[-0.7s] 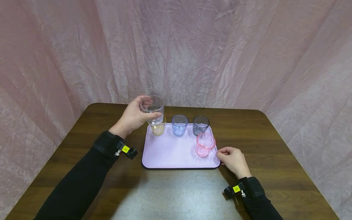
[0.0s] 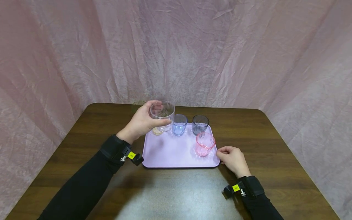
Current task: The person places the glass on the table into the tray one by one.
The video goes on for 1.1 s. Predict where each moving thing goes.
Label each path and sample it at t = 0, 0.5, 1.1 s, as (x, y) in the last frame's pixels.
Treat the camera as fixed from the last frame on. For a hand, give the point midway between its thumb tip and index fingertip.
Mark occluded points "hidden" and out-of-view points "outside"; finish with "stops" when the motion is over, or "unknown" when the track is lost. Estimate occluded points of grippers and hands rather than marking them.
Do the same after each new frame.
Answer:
clear glass cup: (163, 116) (167, 121) (172, 126)
left hand: (164, 112) (169, 117) (173, 123)

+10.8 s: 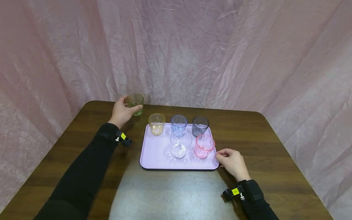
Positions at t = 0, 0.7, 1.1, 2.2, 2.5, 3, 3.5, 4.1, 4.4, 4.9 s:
green glass cup: (136, 105) (137, 104) (139, 104) (142, 109) (143, 111) (146, 115) (150, 120) (154, 126) (154, 129) (155, 132)
left hand: (134, 101) (136, 100) (137, 101) (140, 106) (142, 108) (145, 112) (150, 117) (153, 123) (153, 125) (154, 129)

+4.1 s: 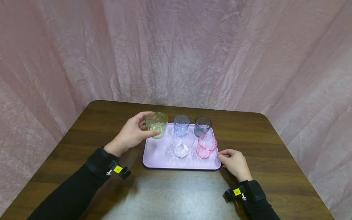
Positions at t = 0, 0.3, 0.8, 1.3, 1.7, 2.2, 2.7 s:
green glass cup: (157, 125) (157, 128) (158, 131) (158, 133) (158, 138) (158, 141) hidden
left hand: (156, 123) (156, 124) (157, 128) (157, 130) (157, 135) (157, 138) unknown

